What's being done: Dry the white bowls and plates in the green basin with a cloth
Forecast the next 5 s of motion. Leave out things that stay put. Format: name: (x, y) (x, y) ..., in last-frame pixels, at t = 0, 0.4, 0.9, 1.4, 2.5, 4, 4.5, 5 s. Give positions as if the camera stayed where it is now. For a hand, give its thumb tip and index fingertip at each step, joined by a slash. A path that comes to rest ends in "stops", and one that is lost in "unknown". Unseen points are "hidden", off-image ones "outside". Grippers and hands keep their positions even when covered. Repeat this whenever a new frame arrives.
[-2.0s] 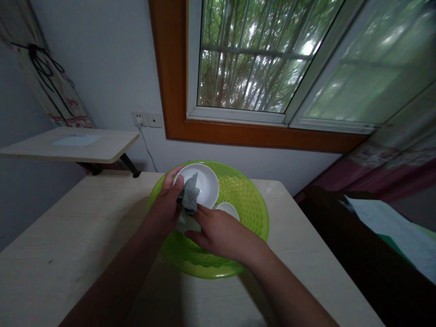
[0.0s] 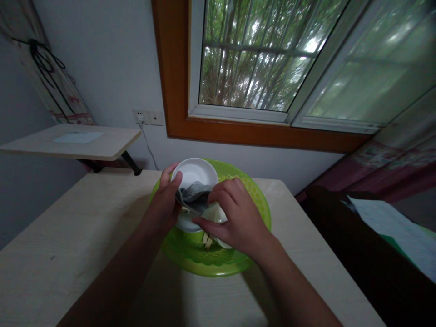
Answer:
white bowl: (195, 183) (196, 184) (202, 186) (201, 186) (197, 184) hidden (197, 191) (206, 195)
gray cloth: (194, 197) (195, 194) (198, 194) (194, 202) (194, 194) (195, 200) (193, 196) (204, 189)
left hand: (183, 171)/(181, 164) (185, 173)/(181, 165) (192, 177)/(188, 168) (191, 177)/(187, 168) (188, 175)/(183, 165) unknown
right hand: (196, 220)/(205, 202) (193, 224)/(188, 203) (193, 229)/(190, 195) (198, 217)/(195, 210) (195, 218)/(191, 200) (203, 213)/(197, 213) (182, 252)/(181, 207) (193, 227)/(194, 191)

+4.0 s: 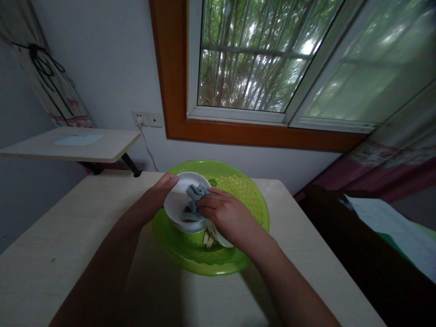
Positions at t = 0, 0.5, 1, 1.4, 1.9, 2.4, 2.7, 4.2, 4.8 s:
white bowl: hidden (196, 192) (205, 196) (202, 192) (201, 186) (195, 192) (194, 194) (196, 185) (207, 194)
gray cloth: (194, 201) (192, 197) (203, 190) (203, 195) (198, 192) (195, 200) (196, 198) (196, 192) (207, 186)
right hand: (203, 213)/(196, 213) (182, 252)/(181, 207) (192, 228)/(193, 192) (198, 224)/(201, 203) (186, 229)/(181, 198) (201, 216)/(194, 215) (206, 212)/(199, 212) (186, 237)/(181, 204) (189, 228)/(192, 190)

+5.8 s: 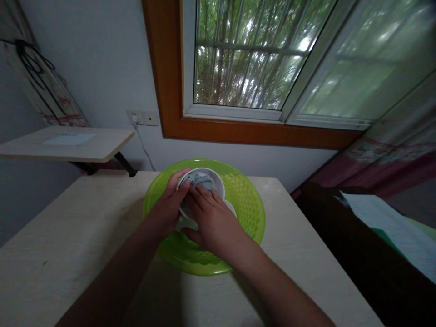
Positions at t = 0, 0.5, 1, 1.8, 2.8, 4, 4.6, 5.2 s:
white bowl: (201, 193) (197, 191) (197, 187) (185, 195) (188, 186) (194, 190) (200, 192) (199, 194)
gray cloth: (200, 185) (197, 193) (191, 193) (190, 199) (192, 189) (193, 188) (194, 200) (196, 199)
left hand: (189, 179)/(191, 171) (186, 178)/(186, 169) (183, 177)/(182, 168) (178, 179)/(175, 171) (177, 174)/(175, 166) (183, 177)/(182, 169) (190, 182)/(191, 173) (189, 183)/(189, 173)
right hand: (186, 227)/(183, 191) (194, 223)/(195, 204) (178, 229)/(173, 200) (194, 215)/(195, 219) (198, 207)/(190, 196) (206, 206)/(194, 189) (201, 217)/(176, 202) (199, 219)/(192, 215)

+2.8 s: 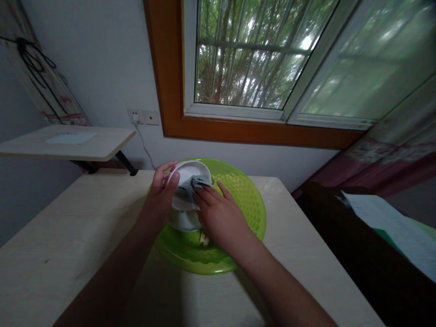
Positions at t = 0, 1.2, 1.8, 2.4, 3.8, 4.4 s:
white bowl: (189, 185) (195, 189) (201, 191) stops
gray cloth: (193, 188) (193, 187) (195, 199) (197, 198) (191, 201) (193, 193)
left hand: (178, 173)/(176, 165) (184, 176)/(182, 168) (191, 181)/(192, 172) stops
right hand: (199, 206)/(191, 195) (207, 205)/(195, 188) (202, 216)/(177, 201) (200, 218)/(193, 214) (195, 216)/(184, 207) (195, 207)/(189, 186)

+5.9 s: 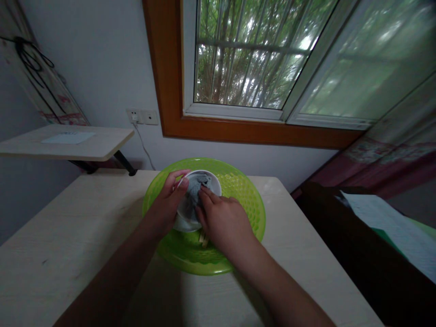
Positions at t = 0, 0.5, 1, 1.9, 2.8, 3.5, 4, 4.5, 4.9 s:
white bowl: (198, 194) (200, 192) (200, 194) (198, 188) (191, 191) (190, 188) (189, 186) (192, 185) (192, 190)
gray cloth: (196, 190) (187, 214) (194, 191) (181, 205) (184, 201) (185, 196) (183, 193) (180, 191) (185, 199)
left hand: (188, 178)/(189, 172) (187, 178)/(188, 172) (188, 178)/(189, 174) (181, 174)/(183, 170) (181, 175)/(179, 171) unknown
right hand: (199, 207)/(200, 194) (189, 218)/(187, 220) (197, 205)/(196, 187) (180, 229)/(175, 207) (192, 216)/(192, 214) (191, 220)/(186, 205) (189, 225)/(184, 201) (183, 229)/(175, 204) (191, 215)/(192, 215)

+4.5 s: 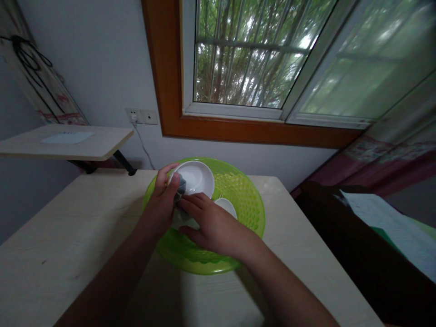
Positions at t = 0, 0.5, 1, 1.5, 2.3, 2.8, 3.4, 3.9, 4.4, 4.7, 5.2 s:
white bowl: (191, 184) (191, 189) (189, 190) (192, 184) hidden hidden (195, 186) (202, 191) (202, 189) (204, 191) (208, 194)
gray cloth: (180, 191) (185, 198) (184, 196) (180, 193) (179, 193) (186, 194) (183, 200) (187, 201) (186, 197) (186, 199) (192, 196)
right hand: (183, 229)/(174, 203) (191, 214)/(192, 214) (192, 214)/(189, 212) (184, 229)/(176, 206) (182, 230)/(176, 205) (186, 226)/(183, 208) (185, 231)/(182, 211) (179, 236)/(179, 190) (183, 231)/(177, 203) (183, 227)/(176, 190) (185, 217)/(183, 178)

